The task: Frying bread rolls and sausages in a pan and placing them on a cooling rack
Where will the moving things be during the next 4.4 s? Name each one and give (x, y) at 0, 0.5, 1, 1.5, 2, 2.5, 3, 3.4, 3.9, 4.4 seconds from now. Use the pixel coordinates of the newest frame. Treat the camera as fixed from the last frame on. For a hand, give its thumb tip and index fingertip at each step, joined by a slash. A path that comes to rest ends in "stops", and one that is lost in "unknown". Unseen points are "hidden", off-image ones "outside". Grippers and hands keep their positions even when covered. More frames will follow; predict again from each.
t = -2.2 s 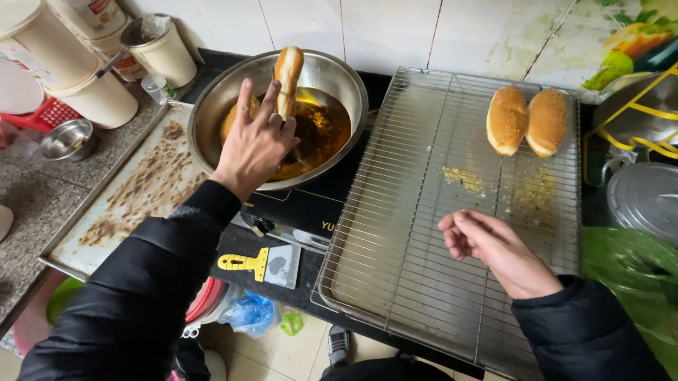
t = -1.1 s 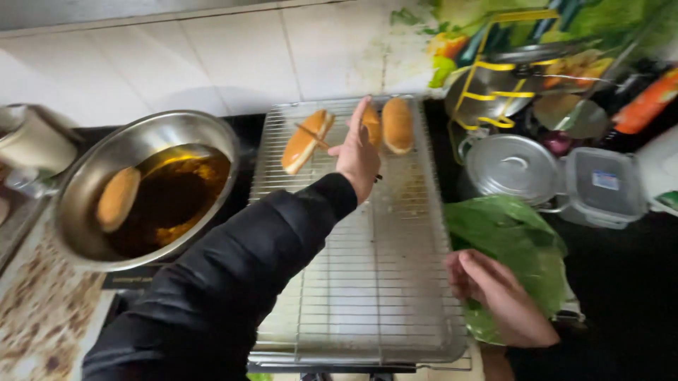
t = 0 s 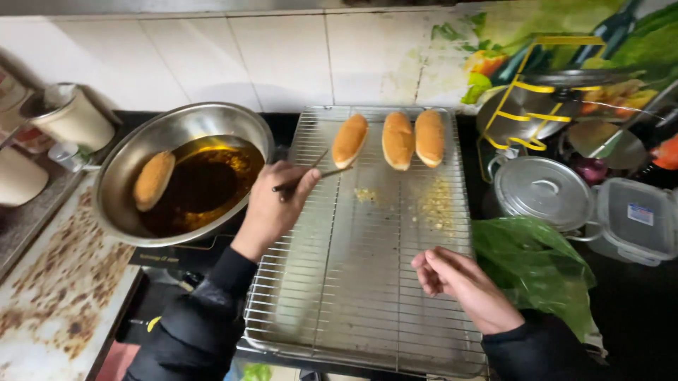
golden bread roll: (154, 180) (154, 180) (154, 180) (154, 180) (154, 180) (158, 162) (189, 139) (201, 140) (195, 136) (194, 127)
pair of wooden chopsticks: (312, 177) (321, 182) (332, 176) (103, 170) (95, 194) (119, 159) (172, 146) (193, 137) (191, 130) (188, 123)
left hand: (319, 174)/(314, 182) (322, 178)/(318, 197) (335, 168)/(332, 191) (131, 143)/(138, 161) (105, 179)/(104, 207) (143, 147)/(133, 171) (191, 146)/(189, 150) (205, 170)/(192, 160) (199, 164)/(189, 161) (204, 158)/(195, 156)
right hand: (429, 255)/(415, 269) (426, 256)/(413, 270) (425, 255)/(411, 271) (368, 248)/(357, 261) (319, 240)/(308, 257) (325, 242)/(314, 255) (328, 243)/(316, 256) (336, 247)/(325, 258) (332, 248)/(319, 260) (337, 253)/(323, 262)

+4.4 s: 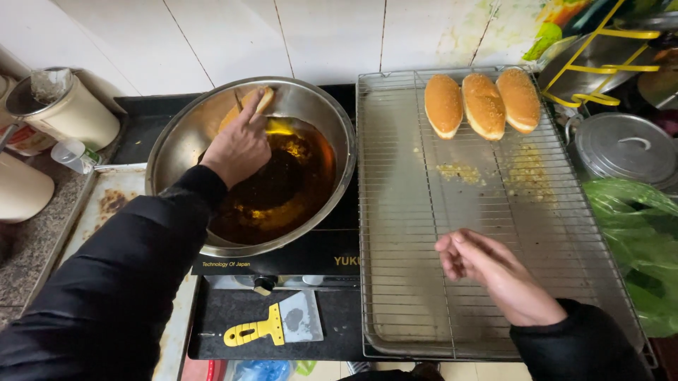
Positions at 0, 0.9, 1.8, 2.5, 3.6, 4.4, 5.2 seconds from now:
golden bread roll: (246, 110) (269, 109) (265, 133) (266, 133) (266, 128) (265, 127) (379, 59)
pair of wooden chopsticks: (239, 106) (269, 130) (268, 147) (270, 147) (270, 143) (272, 142) (381, 62)
left hand: (262, 147)/(249, 145) (287, 176)/(282, 129) (293, 195)/(279, 162) (296, 194)/(279, 169) (298, 189)/(280, 164) (299, 187)/(280, 165) (403, 153)/(395, 127)
right hand: (456, 241)/(436, 252) (466, 238)/(449, 256) (491, 237)/(476, 254) (495, 234)/(481, 253) (495, 229)/(481, 249) (498, 230)/(483, 249) (527, 226)/(507, 244)

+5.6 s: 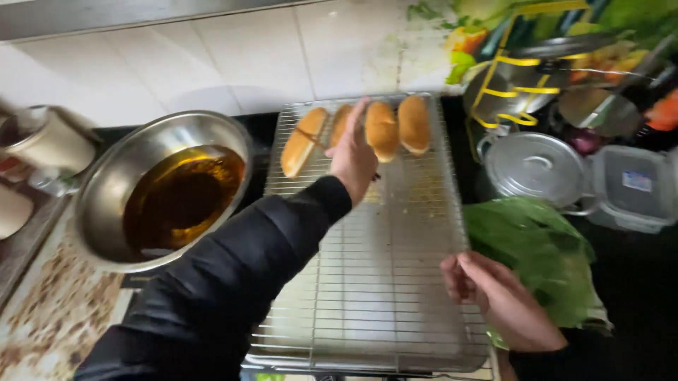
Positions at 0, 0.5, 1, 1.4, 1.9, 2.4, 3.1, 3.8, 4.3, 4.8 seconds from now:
golden bread roll: (303, 141) (303, 126) (302, 131) (302, 131) (301, 133) (301, 133) (310, 131) stops
pair of wooden chopsticks: (323, 147) (377, 118) (283, 161) (289, 189) (292, 178) (290, 179) (290, 183) (344, 308) (341, 316) (341, 316)
left hand: (355, 162)/(330, 154) (378, 117)/(349, 127) (302, 145)/(287, 168) (284, 185)/(289, 209) (289, 174)/(298, 187) (285, 174)/(295, 182) (282, 178)/(289, 206) outside/(352, 320) (339, 375)/(350, 333) outside
right hand: (465, 260)/(445, 268) (496, 278)/(475, 287) (432, 257)/(414, 272) (414, 260)/(399, 278) (428, 262)/(412, 279) (429, 264)/(414, 281) (424, 261)/(411, 280) (421, 305)/(403, 316) outside outside

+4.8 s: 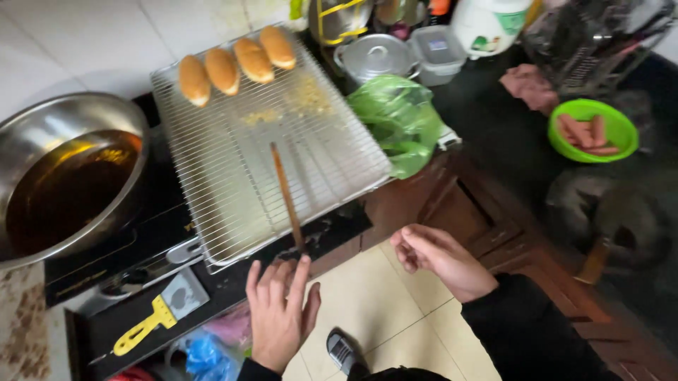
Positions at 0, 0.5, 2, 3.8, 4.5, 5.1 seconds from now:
green plastic basket of sausages: (593, 131) (593, 131) (544, 138) (489, 261) outside outside
pink cloth: (529, 87) (529, 87) (529, 87) (565, 106) (364, 349) outside
pink sausage: hidden hidden (527, 137) (468, 266) outside outside
pink sausage: hidden hidden (512, 142) (459, 279) outside outside
left hand: (316, 285)/(305, 259) (453, 296)/(452, 282) (495, 163)/(494, 169) (446, 309)/(434, 296) outside outside
right hand: (405, 231)/(394, 245) (594, 289)/(577, 291) (641, 202)/(625, 209) (603, 35)/(612, 36) (338, 306)/(331, 311) (180, 351)/(159, 348)

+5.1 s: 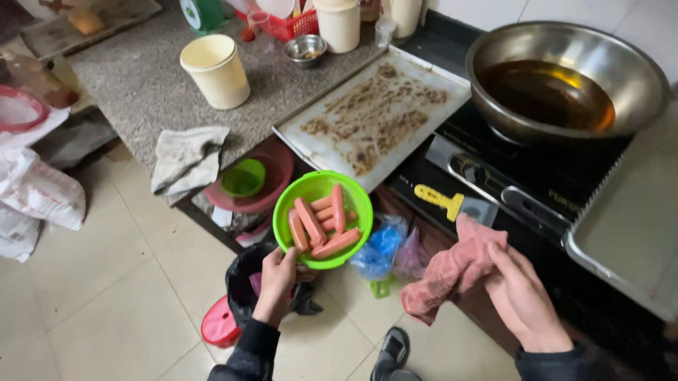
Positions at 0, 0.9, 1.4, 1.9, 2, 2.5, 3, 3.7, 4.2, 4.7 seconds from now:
green plastic basket of sausages: (323, 219) (370, 136) stops
pink cloth: (456, 270) (451, 202) (428, 177) (451, 173) (453, 167) (424, 158) (444, 161) (442, 169) (436, 186) (457, 200)
pink sausage: (309, 221) (362, 129) (362, 121) (362, 121) (362, 121) (362, 121) (362, 121) (367, 126) (461, 150) (477, 161)
pink sausage: (298, 231) (351, 140) (353, 133) stops
left hand: (297, 248)/(305, 251) (347, 155)/(350, 161) (338, 141)/(331, 140) (441, 166)/(443, 158) (439, 153)/(441, 153) (457, 164)/(461, 165) (404, 149)/(413, 150) (387, 144)/(380, 146) (418, 159)/(421, 157) (429, 175)/(435, 174)
right hand: (491, 244)/(468, 223) (502, 184)/(487, 178) (461, 167)/(459, 159) (467, 176)/(453, 159) (475, 175)/(453, 152) (440, 183)/(437, 172) (432, 132)/(421, 115) (436, 141)/(427, 134) (427, 150)/(421, 148) (436, 168)/(436, 170)

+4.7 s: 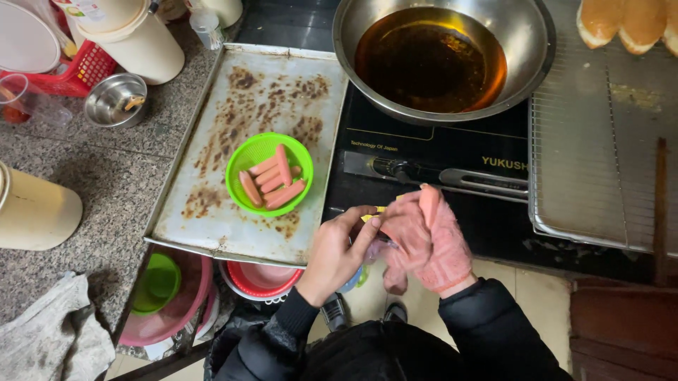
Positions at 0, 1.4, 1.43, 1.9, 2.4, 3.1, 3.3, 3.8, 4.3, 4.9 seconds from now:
pink cloth: (422, 243) (454, 261) (454, 262) (448, 264) (433, 244) (409, 245) (409, 243) (408, 249) (437, 246) (440, 258)
pink sausage: (428, 204) (379, 64) (378, 67) (377, 88) (411, 86) stops
pink sausage: (250, 188) (250, 188) (250, 188) (250, 188) (250, 188) (323, 206) (345, 211) (401, 224) (432, 206) (438, 218)
left hand: (374, 222)/(377, 211) (378, 68)/(370, 66) (377, 73)/(369, 63) (383, 104)/(368, 68) (337, 33)/(313, 44) (258, 176)/(255, 181) (267, 175)/(257, 175) (395, 208)/(376, 196) (403, 223)/(398, 202) (413, 220)/(410, 193)
right hand: (385, 228)/(384, 226) (453, 217)/(416, 213) (448, 220)/(420, 214) (451, 237)/(440, 217) (400, 232)/(401, 195) (396, 222)/(385, 211) (408, 213)/(397, 208) (423, 194)/(394, 207) (445, 191)/(422, 204) (450, 201)/(423, 201)

